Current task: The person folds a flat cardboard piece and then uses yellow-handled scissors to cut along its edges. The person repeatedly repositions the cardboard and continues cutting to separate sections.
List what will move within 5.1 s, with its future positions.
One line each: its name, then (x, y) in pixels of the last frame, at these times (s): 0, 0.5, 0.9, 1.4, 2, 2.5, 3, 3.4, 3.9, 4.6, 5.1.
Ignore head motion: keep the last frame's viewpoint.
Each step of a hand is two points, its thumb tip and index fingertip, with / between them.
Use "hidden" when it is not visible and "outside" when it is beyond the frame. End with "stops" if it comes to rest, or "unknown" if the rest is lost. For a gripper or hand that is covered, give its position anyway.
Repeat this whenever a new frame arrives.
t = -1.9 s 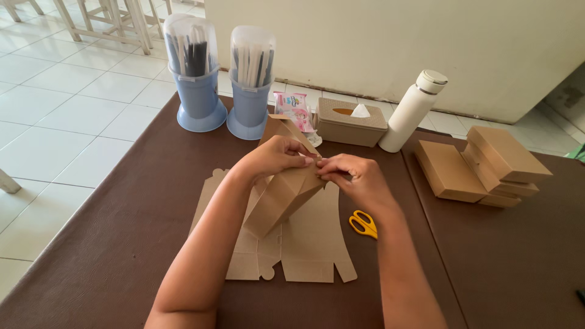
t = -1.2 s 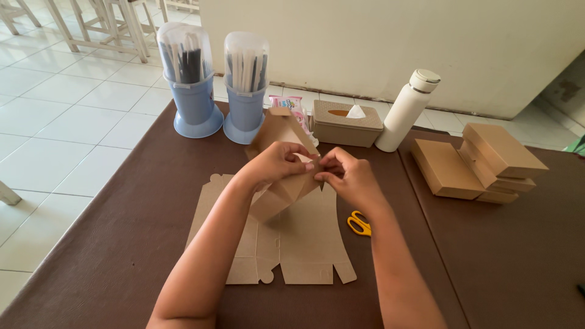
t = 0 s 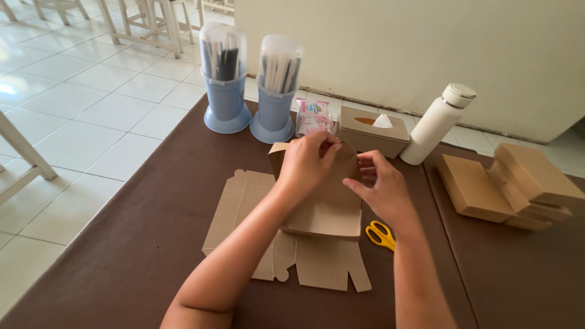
folded brown cardboard box: (322, 190) (314, 174) (331, 180) (328, 179) (323, 178) (319, 174) (328, 172) (373, 146) (354, 156) (369, 159) (354, 178)
left hand: (338, 144)/(336, 142) (354, 158)/(356, 153) (361, 161)/(361, 157) (359, 162)/(360, 158) (355, 158)/(354, 151) (349, 152)/(349, 146) (351, 149)/(351, 153) (333, 136)/(305, 107) (331, 127)/(332, 137) (368, 163)/(337, 123) (337, 154)/(338, 154)
right hand: (345, 181)/(357, 162) (364, 166)/(373, 150) (383, 154)/(382, 157) (375, 157)/(377, 159) (365, 159)/(369, 152) (359, 162)/(359, 152) (351, 180)/(366, 152) (410, 159)/(424, 131) (405, 146)/(400, 146) (373, 163)/(368, 140) (360, 167)/(360, 151)

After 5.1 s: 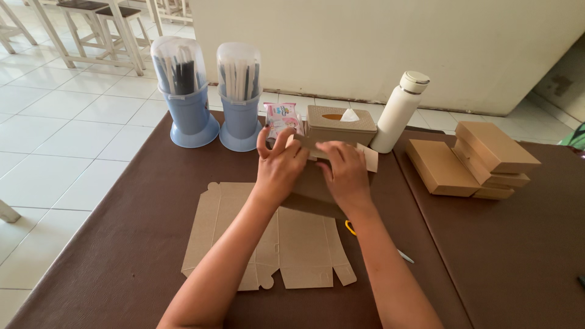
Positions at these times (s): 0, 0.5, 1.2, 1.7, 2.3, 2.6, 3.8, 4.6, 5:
folded brown cardboard box: (318, 175) (316, 184) (311, 186) (308, 184) (303, 175) (301, 178) (313, 163) (354, 130) (319, 134)
left hand: (299, 155)/(300, 154) (299, 156)/(299, 157) (289, 151)/(294, 151) (281, 149)/(288, 148) (274, 143)/(281, 145) (269, 142)/(279, 143) (268, 129)/(279, 134) (315, 165)/(301, 139) (321, 167)/(306, 137)
right hand: (323, 164)/(320, 149) (322, 164)/(320, 150) (329, 155)/(325, 155) (331, 156)/(328, 155) (335, 158)/(331, 154) (335, 159)/(331, 155) (381, 137)/(359, 133) (391, 140)/(414, 135) (339, 170)/(330, 136)

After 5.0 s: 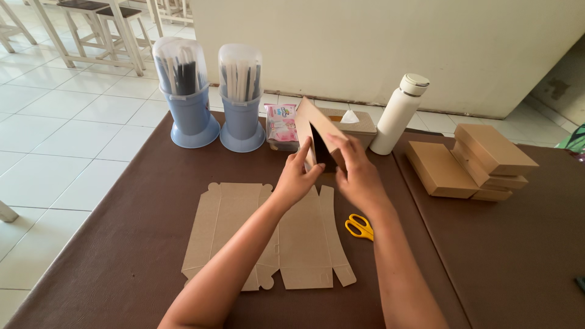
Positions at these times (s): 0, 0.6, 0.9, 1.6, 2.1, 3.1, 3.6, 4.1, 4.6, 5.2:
folded brown cardboard box: (320, 135) (313, 139) (317, 134) (343, 164) (514, 117) (518, 129) (527, 132) (515, 138) stops
yellow-handled scissors: (365, 230) (365, 230) (365, 230) (365, 230) (365, 230) (365, 230) (365, 230) (365, 230) (354, 221) (338, 241)
left hand: (322, 169)/(307, 138) (314, 168)/(310, 139) (315, 172)/(293, 127) (306, 160)/(298, 131) (327, 200)/(320, 173) unknown
right hand: (340, 172)/(331, 138) (322, 180)/(319, 149) (322, 175)/(334, 140) (374, 185)/(383, 157) (515, 146)/(553, 122) (500, 156)/(499, 131) (509, 155)/(508, 134) (361, 243)/(377, 215) (354, 235)/(369, 215) (354, 251)/(348, 225)

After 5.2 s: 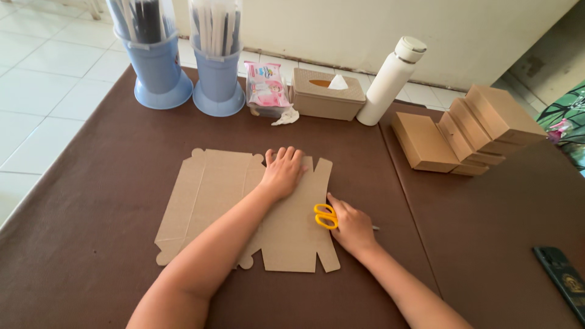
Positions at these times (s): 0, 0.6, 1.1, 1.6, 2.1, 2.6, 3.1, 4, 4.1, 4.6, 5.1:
yellow-handled scissors: (334, 218) (326, 221) (326, 220) (326, 220) (331, 218) (336, 222) (336, 218) (333, 220) (334, 218) (343, 211) (319, 246)
left hand: (305, 169)/(300, 158) (304, 177)/(299, 149) (295, 221)/(300, 194) (288, 220)/(298, 198) (289, 220)/(299, 197) (287, 223)/(296, 197) (295, 228)/(298, 196) (302, 231)/(310, 199) (302, 231)/(311, 199) stops
right hand: (334, 222)/(329, 195) (324, 225)/(326, 200) (327, 220)/(326, 193) (330, 220)/(328, 194) (329, 219)/(327, 194) (329, 223)/(324, 197) (330, 218)/(327, 193) (332, 220)/(327, 201) (332, 220)/(328, 203) (329, 201)/(329, 187) (312, 246)/(308, 208)

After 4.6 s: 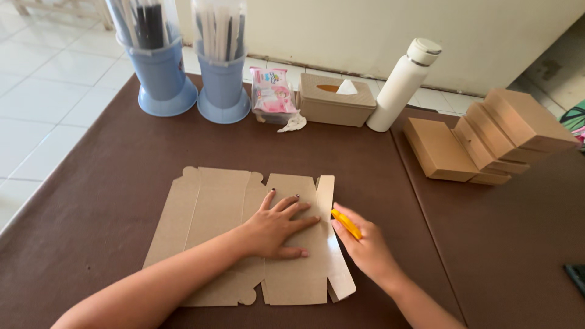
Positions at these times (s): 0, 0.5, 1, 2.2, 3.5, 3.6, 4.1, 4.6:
flat die-cut cardboard sheet: (251, 234) (244, 236) (244, 236) (240, 233) (241, 236) (240, 230) stops
yellow-handled scissors: (351, 228) (324, 266) (384, 206) (301, 184) stops
left hand: (304, 255)/(315, 216) (301, 254)/(316, 213) (314, 259)/(307, 204) (295, 195)/(285, 170) (291, 190)/(283, 188) stops
right hand: (334, 222)/(334, 205) (316, 273)/(311, 228) (370, 209)/(379, 200) (311, 189)/(313, 183) (321, 193)/(312, 183) stops

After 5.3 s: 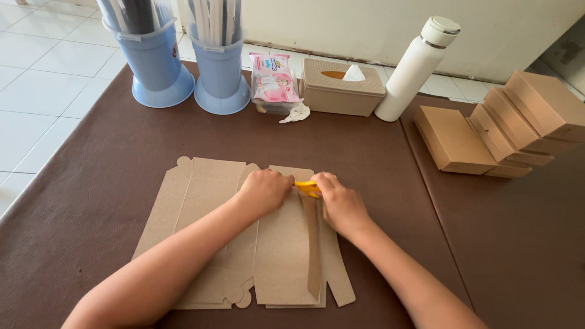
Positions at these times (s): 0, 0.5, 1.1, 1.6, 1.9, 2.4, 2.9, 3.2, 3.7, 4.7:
yellow-handled scissors: (302, 186) (302, 185) (301, 186) (299, 191) (298, 194) (299, 198) (299, 199) (299, 203) (299, 205) (302, 197)
left hand: (285, 189)/(283, 185) (285, 188)/(284, 185) (286, 190)/(283, 188) (289, 195)/(282, 193) (280, 199)/(281, 189) (272, 201)/(280, 194) (272, 203)/(279, 195) (271, 206)/(278, 199) (272, 209)/(278, 200) (289, 199)/(278, 197)
right hand: (327, 193)/(316, 181) (326, 194)/(317, 181) (329, 195)/(320, 183) (329, 204)/(316, 188) (328, 204)/(314, 190) (326, 205)/(317, 192) (331, 207)/(318, 192) (329, 209)/(317, 196) (332, 214)/(321, 198) (330, 204)/(323, 192)

